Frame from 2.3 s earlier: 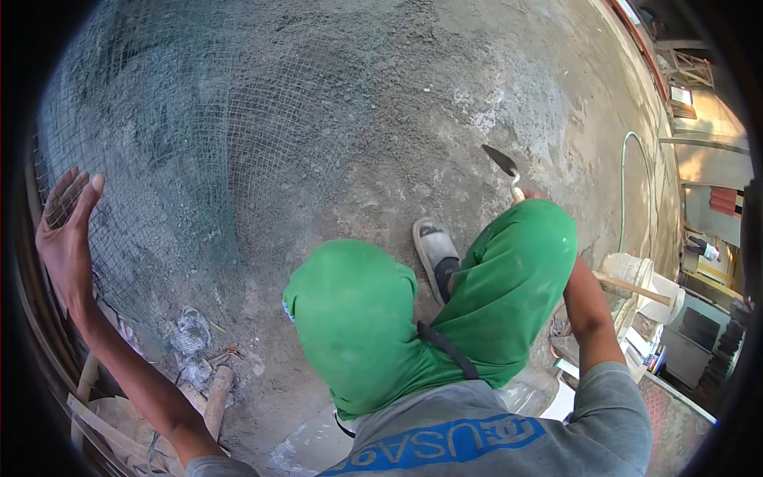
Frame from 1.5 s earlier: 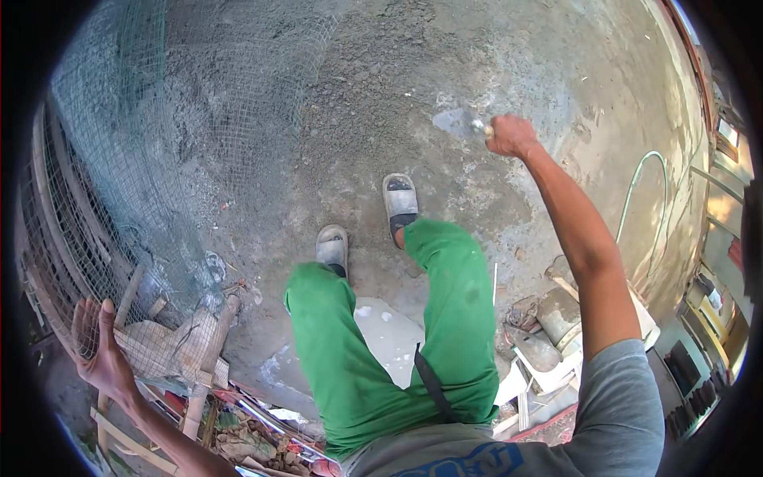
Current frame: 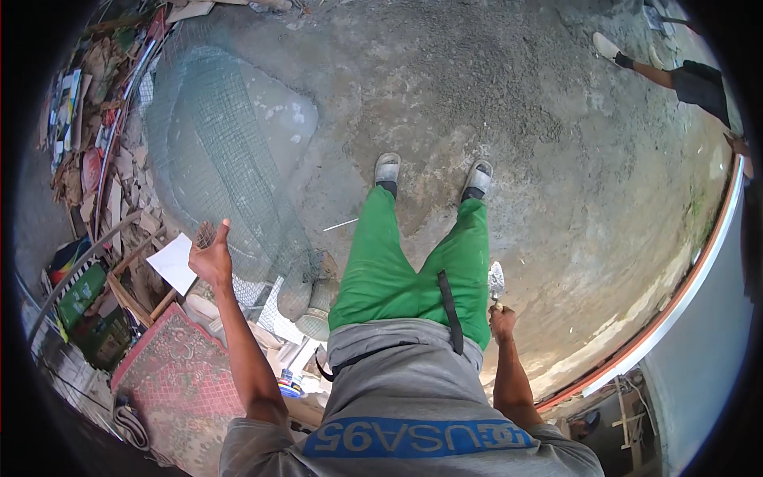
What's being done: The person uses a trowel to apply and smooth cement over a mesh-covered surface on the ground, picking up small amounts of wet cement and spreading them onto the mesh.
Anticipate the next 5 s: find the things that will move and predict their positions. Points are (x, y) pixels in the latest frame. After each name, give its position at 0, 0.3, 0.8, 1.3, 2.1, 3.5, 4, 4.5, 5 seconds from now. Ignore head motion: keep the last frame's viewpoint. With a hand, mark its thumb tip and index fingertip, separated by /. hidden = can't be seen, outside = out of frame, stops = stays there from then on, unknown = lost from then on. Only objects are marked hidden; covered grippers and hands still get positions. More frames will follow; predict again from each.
metal trowel with pale handle: (496, 286) (545, 265) (558, 248) (553, 234) (490, 131) (512, 89) (479, 137) (489, 129) (538, 119)
green wire mesh sheet: (227, 161) (263, 154) (343, 156) (326, 152) (351, 155) (365, 121) (360, 114) (360, 119) (367, 128)
left hand: (225, 223)/(206, 228) (266, 208)/(238, 214) (339, 169)/(310, 171) (329, 199)/(309, 200) (345, 181)/(323, 192) (360, 148)/(335, 150) (359, 146)/(333, 149) (365, 144)/(333, 152) (368, 143)/(335, 152)
right hand: (494, 306)/(494, 311) (541, 282)/(541, 288) (558, 270)/(560, 274) (553, 260)/(562, 255) (504, 143)/(509, 141) (520, 98)/(527, 101) (495, 140)/(501, 138) (504, 131)/(511, 135) (541, 125)/(546, 133)

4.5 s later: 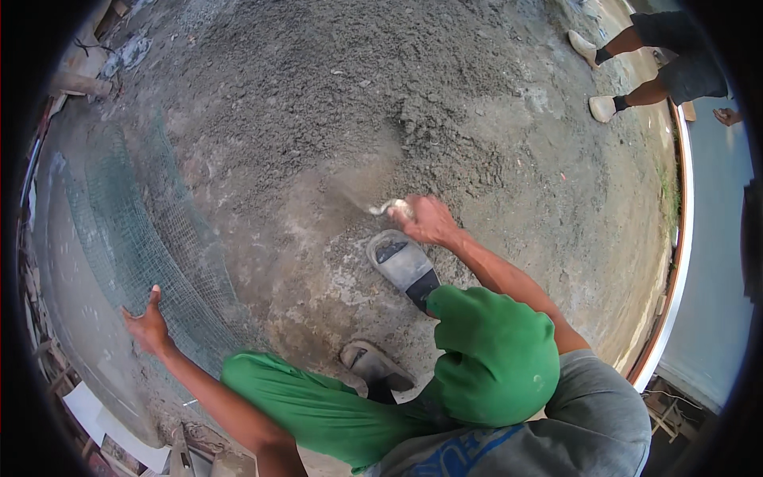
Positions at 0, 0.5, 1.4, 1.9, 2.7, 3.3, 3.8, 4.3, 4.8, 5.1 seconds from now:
metal trowel with pale handle: (372, 209) (462, 160) (463, 297) (389, 243) (518, 183) (534, 195) (536, 208) (497, 160) (294, 242) (340, 102)
green wire mesh sheet: (149, 244) (160, 258) (178, 240) (185, 246) (226, 237) (234, 219) (222, 218) (200, 230) (193, 251) (181, 250)
left hand: (157, 289)/(122, 307) (159, 287)/(121, 308) (197, 244)/(154, 267) (215, 251)/(173, 251) (315, 249)/(283, 226) (307, 243)/(279, 225) (296, 247)/(273, 230) (252, 270)/(232, 257) (248, 300)/(226, 270) (224, 309)/(199, 284)
right hand: (400, 203)/(417, 206) (470, 168)/(483, 181) (473, 312)/(477, 308) (417, 252)/(425, 250) (524, 199)/(533, 202) (546, 204)/(552, 208) (555, 224)/(560, 224) (511, 167)/(524, 170) (316, 231)/(329, 227) (362, 101)/(380, 102)

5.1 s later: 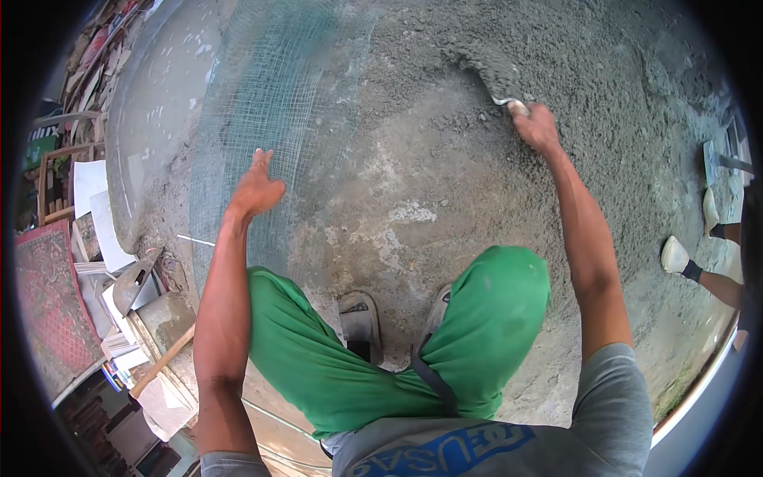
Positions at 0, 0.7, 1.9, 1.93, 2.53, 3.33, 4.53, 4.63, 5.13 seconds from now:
metal trowel with pale handle: (492, 93) (393, 92) (546, 54) (518, 55) (576, 57) (534, 117) (501, 214) stops
green wire mesh sheet: (274, 113) (253, 114) (252, 126) (254, 125) (255, 120) (257, 114) (261, 109) (261, 97) (249, 85)
left hand: (275, 185)/(268, 151) (244, 154)/(205, 140) (223, 155)/(201, 137) (224, 156)/(201, 138) unknown
right hand: (511, 106)/(524, 118) (411, 107)/(425, 114) (540, 62)/(544, 81) (512, 66)/(518, 85) (567, 70)/(570, 93) (533, 131)/(540, 145) (559, 243)/(559, 247) (594, 273)/(585, 268) (520, 249)/(523, 251)

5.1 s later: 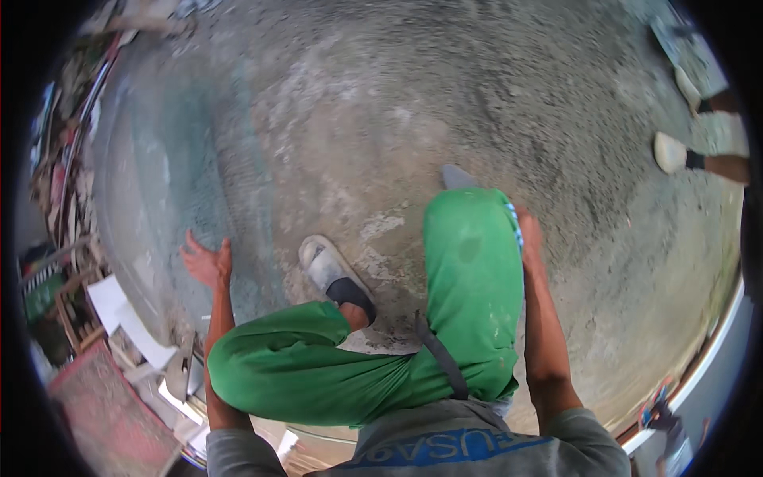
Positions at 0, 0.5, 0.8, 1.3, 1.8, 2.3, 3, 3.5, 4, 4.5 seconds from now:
metal trowel with pale handle: (458, 178) (505, 174) (406, 48) (340, 137) (253, 134) (326, 152) (338, 109) (323, 118) (323, 127) (324, 106)
green wire mesh sheet: (197, 179) (185, 232) (187, 230) (160, 238) (174, 238) (189, 264) (176, 275) (182, 281) (223, 224) (235, 225)
left hand: (222, 244)/(186, 232) (180, 280)/(153, 270) (173, 273)/(143, 258) (130, 238)/(98, 217) (150, 223)/(117, 201) (152, 247)/(113, 220) (103, 211)/(73, 188) (76, 215)/(64, 204) (176, 203)/(140, 202) (183, 213)/(138, 204)
right hand: (502, 216)/(508, 215) (505, 213)/(509, 210) (419, 130)/(423, 118) (364, 148)/(360, 141) (296, 153)/(283, 141) (347, 164)/(345, 158) (367, 131)/(365, 124) (342, 140)/(340, 132) (341, 156)/(351, 142) (301, 167)/(311, 163)

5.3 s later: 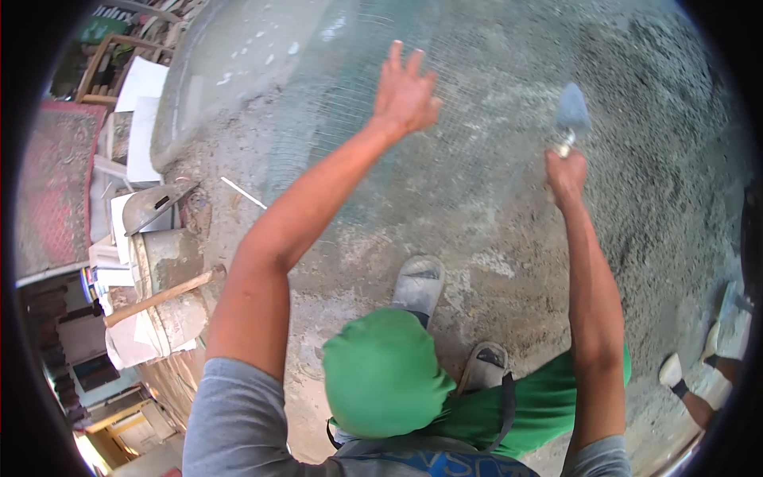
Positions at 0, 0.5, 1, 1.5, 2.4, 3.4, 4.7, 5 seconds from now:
metal trowel with pale handle: (571, 122) (527, 74) (518, 112) (547, 157) (616, 281) (644, 262) (584, 210) (622, 233)
green wire mesh sheet: (381, 107) (392, 88) (401, 101) (405, 104) (424, 118) (413, 111) (385, 101) (398, 96)
left hand: (433, 101)/(430, 74) (475, 144)/(478, 113) (479, 188)/(479, 158) (469, 196)/(472, 169) (472, 206)/(477, 173) (466, 182)/(473, 159) (332, 55)/(291, 19) (325, 55)/(289, 22)
right hand: (549, 152)/(555, 156) (512, 114)/(515, 122) (518, 144)/(522, 155) (539, 192)/(544, 202) (616, 282)/(610, 291) (645, 260)/(645, 267) (601, 229)/(601, 241) (623, 236)/(617, 254)

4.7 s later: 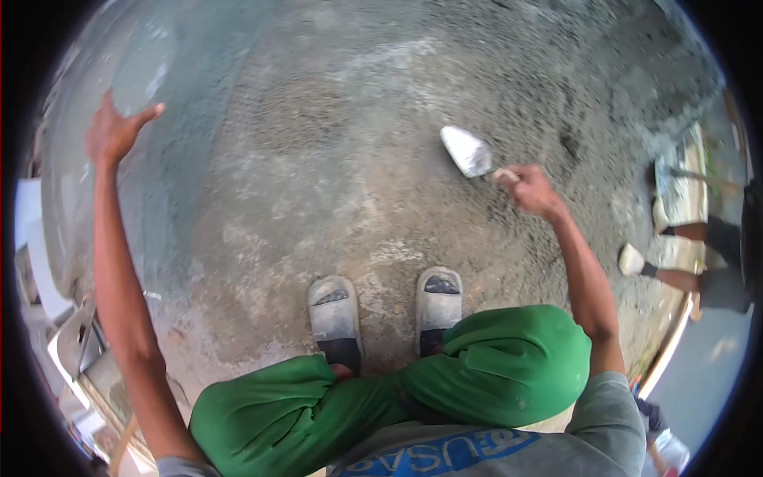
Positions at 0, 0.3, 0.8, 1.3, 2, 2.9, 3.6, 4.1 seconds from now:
metal trowel with pale handle: (475, 159) (525, 164) (542, 132) (420, 42) (545, 169) (441, 59) (561, 164) (551, 122)
green wire mesh sheet: (221, 131) (235, 118) (216, 140) (199, 150) (214, 132) (200, 129) (231, 102) (235, 123)
left hand: (152, 107)/(107, 86) (147, 109)/(108, 88) (132, 97)/(91, 84) (122, 75)/(103, 75) (125, 103)/(113, 67) (104, 105)/(92, 95) (129, 116)/(110, 91) (134, 113)/(115, 88)
right hand: (501, 171)/(505, 182) (527, 167)/(527, 187) (542, 128)/(550, 155) (454, 82)/(467, 90) (547, 172)/(547, 192) (472, 99)/(485, 106) (562, 168)/(563, 180) (551, 124)/(549, 143)

